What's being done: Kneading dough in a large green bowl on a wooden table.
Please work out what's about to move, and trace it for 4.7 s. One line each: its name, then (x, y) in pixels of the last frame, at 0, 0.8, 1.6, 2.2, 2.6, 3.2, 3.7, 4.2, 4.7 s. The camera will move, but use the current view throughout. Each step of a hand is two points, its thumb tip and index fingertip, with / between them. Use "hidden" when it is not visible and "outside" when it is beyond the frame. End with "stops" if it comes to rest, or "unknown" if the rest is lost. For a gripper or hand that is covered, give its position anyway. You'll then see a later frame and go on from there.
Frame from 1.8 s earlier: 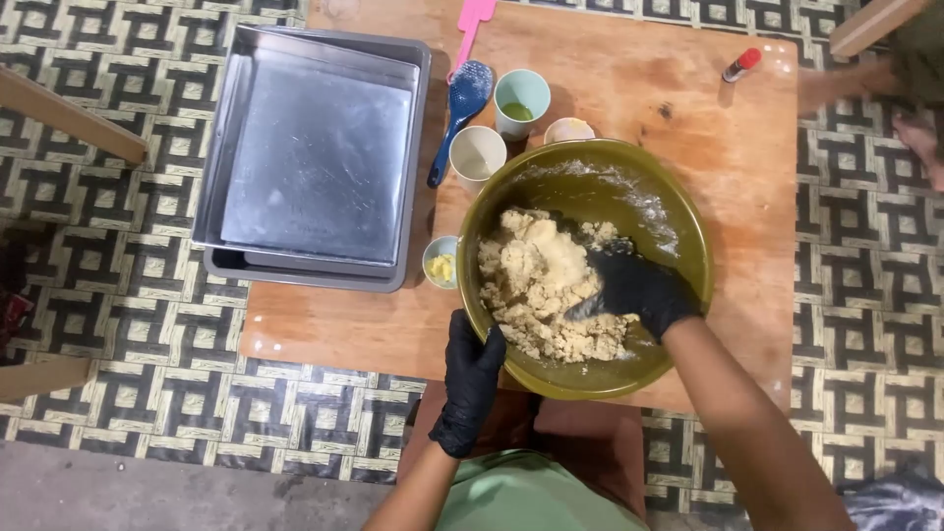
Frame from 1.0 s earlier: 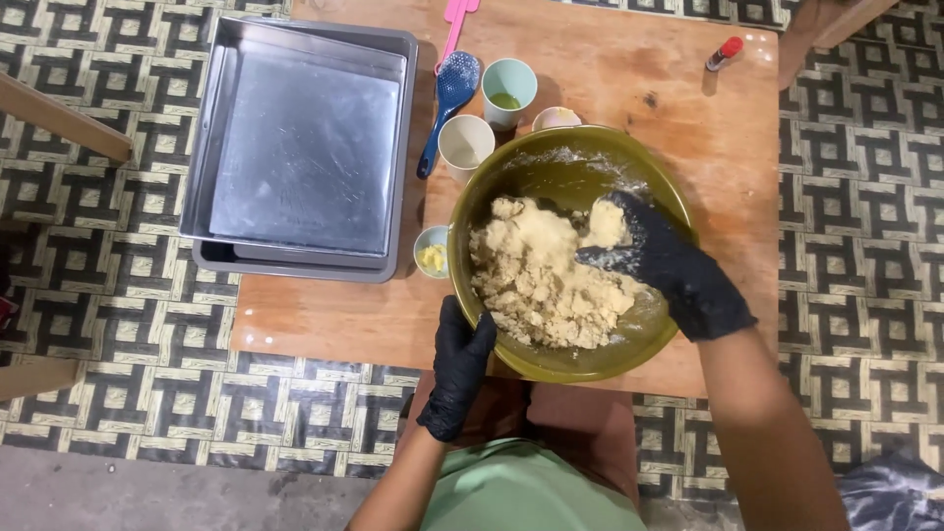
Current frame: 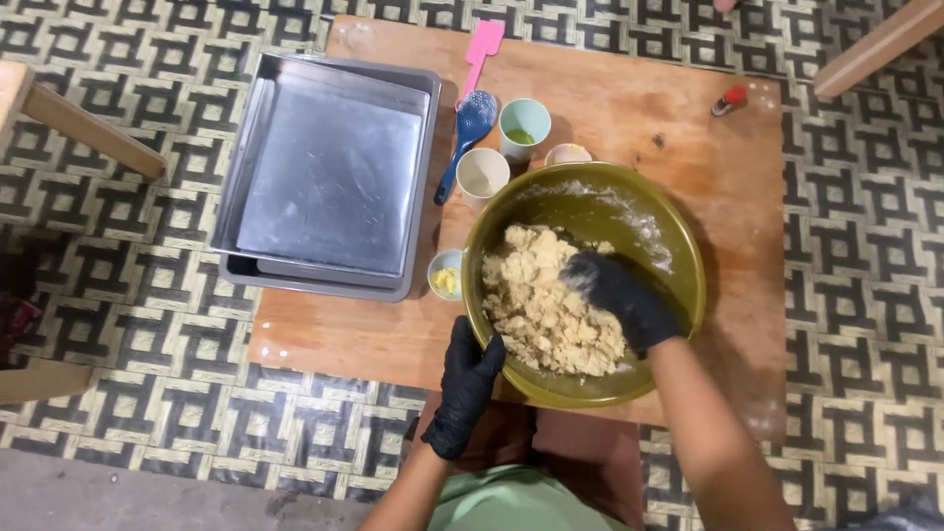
crumbly pale dough: (549, 302) (540, 302) (537, 301) (538, 300) (545, 300) (538, 298) (566, 293) (553, 286) (554, 295)
left hand: (502, 331)/(468, 310) (496, 330)/(466, 309) (495, 328)/(470, 306) (497, 333)/(493, 326) (500, 333)/(494, 329) (499, 334)/(493, 327) (496, 330)/(472, 308) stops
right hand: (577, 262)/(563, 251) (539, 259)/(531, 231) (538, 263)/(526, 236) (572, 255)/(544, 232) (548, 295)/(532, 248) (563, 258)/(539, 227) (557, 244)/(590, 187) (561, 359)/(537, 325) (584, 290)/(590, 270)

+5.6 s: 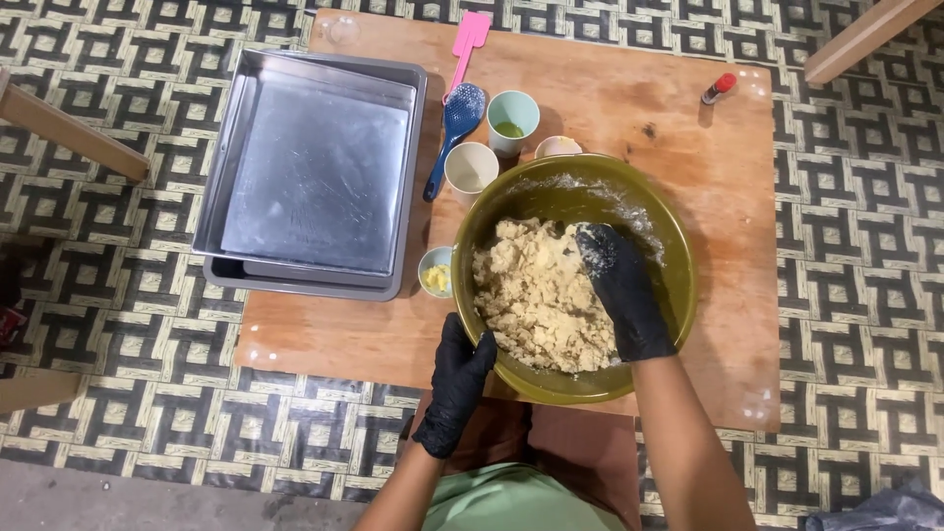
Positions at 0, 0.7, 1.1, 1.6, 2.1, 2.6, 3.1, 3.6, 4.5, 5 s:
left hand: (490, 332)/(469, 312) (489, 333)/(464, 313) (492, 331)/(458, 309) (491, 331)/(467, 312) (495, 337)/(468, 309) (489, 315)/(462, 283) (503, 353)/(458, 304) (501, 346)/(455, 296) (495, 340)/(450, 287) (510, 336)/(461, 289)
right hand: (560, 251)/(568, 228) (507, 278)/(485, 244) (537, 331)/(513, 286) (558, 345)/(508, 308) (518, 274)/(517, 238) (566, 264)/(573, 234) (570, 225)/(576, 207) (508, 238)/(508, 212) (593, 371)/(578, 315) (551, 328)/(528, 295)

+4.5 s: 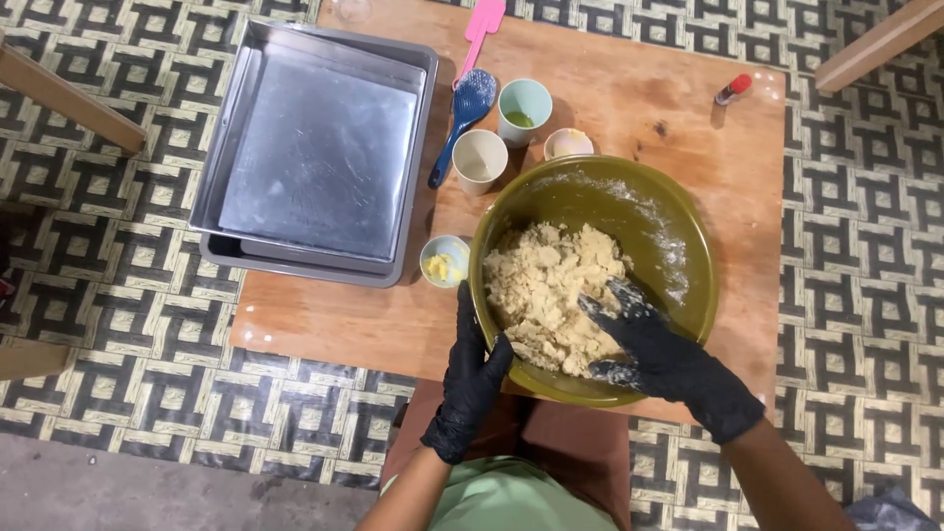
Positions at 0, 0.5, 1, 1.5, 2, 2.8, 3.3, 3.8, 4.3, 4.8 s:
crumbly pale dough: (555, 295) (559, 291) (550, 293) (553, 288) (559, 282) (566, 276) (563, 276) (553, 281) (549, 283) (556, 270)
right hand: (596, 368)/(584, 312) (552, 323)/(531, 289) (548, 280)/(537, 242) (572, 344)/(557, 296) (547, 371)/(552, 324) (523, 316)/(520, 286) (577, 323)/(566, 262) (561, 301)/(541, 258) (562, 276)/(554, 233) (551, 349)/(535, 292)

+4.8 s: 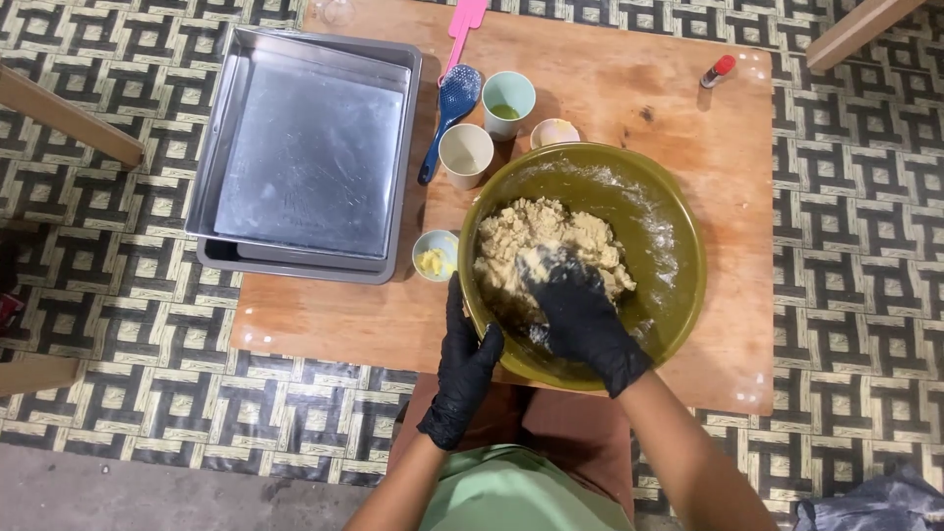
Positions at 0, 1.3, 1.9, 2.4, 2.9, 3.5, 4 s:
crumbly pale dough: (549, 258) (546, 262) (548, 263) (542, 273) (545, 279) (534, 291) (540, 285)
right hand: (547, 336)/(530, 282) (524, 297)/(534, 243) (537, 288)/(530, 250) (525, 283)/(538, 229) (583, 222)/(559, 191) (525, 313)/(517, 248) (530, 268)/(531, 256)

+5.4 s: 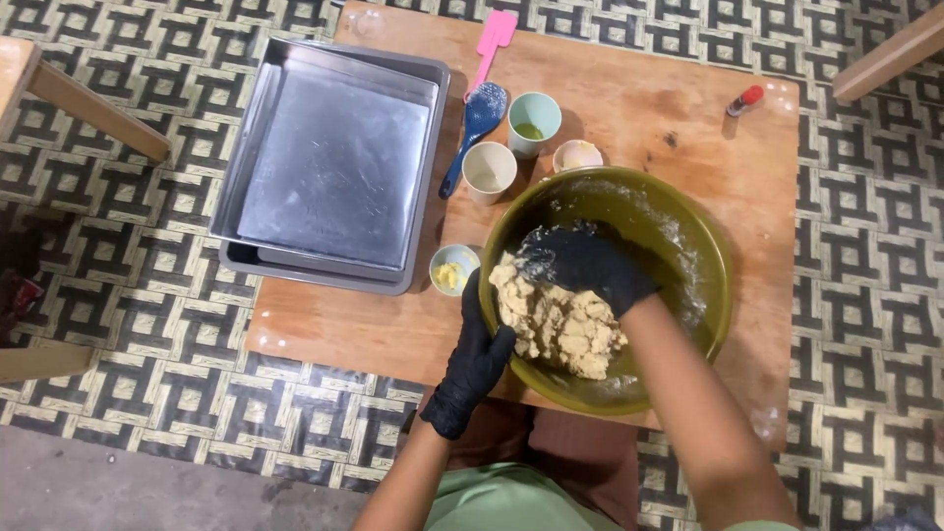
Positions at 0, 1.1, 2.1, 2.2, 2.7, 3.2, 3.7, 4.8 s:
right hand: (538, 266)/(523, 240) (517, 296)/(507, 249) (581, 296)/(597, 240) (612, 325)/(618, 266) (567, 258)/(557, 232) (553, 283)/(545, 261) (608, 376)/(599, 325) (541, 308)/(547, 248)

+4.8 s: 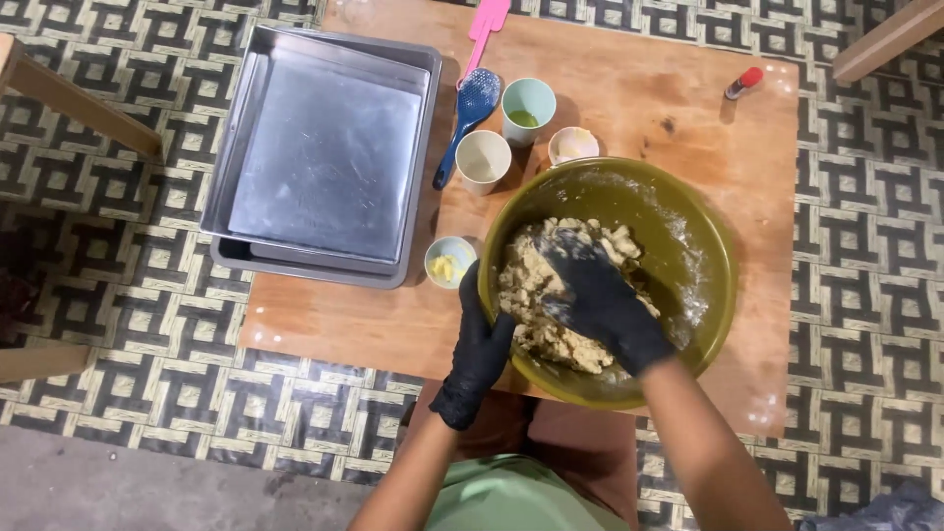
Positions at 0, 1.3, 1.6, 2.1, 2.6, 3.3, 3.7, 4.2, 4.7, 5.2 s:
large green mixing bowl: (608, 283) (607, 276) (605, 279) (607, 276) (609, 274) (609, 280) (606, 276) (597, 268) stops
left hand: (504, 309)/(473, 258) (505, 301)/(471, 251) (503, 302)/(470, 254) (503, 294)/(470, 249) (507, 293)/(476, 243) (504, 290)/(476, 245) (506, 293)/(477, 246) (499, 287)/(464, 241) stops
right hand: (539, 299)/(545, 237) (535, 355)/(520, 303) (543, 291)/(524, 267) (546, 286)/(542, 229) (542, 229)/(527, 201) (583, 349)/(548, 316) (607, 323)/(569, 268) (579, 281)/(564, 235) (568, 333)/(539, 306) (552, 272)/(542, 236)

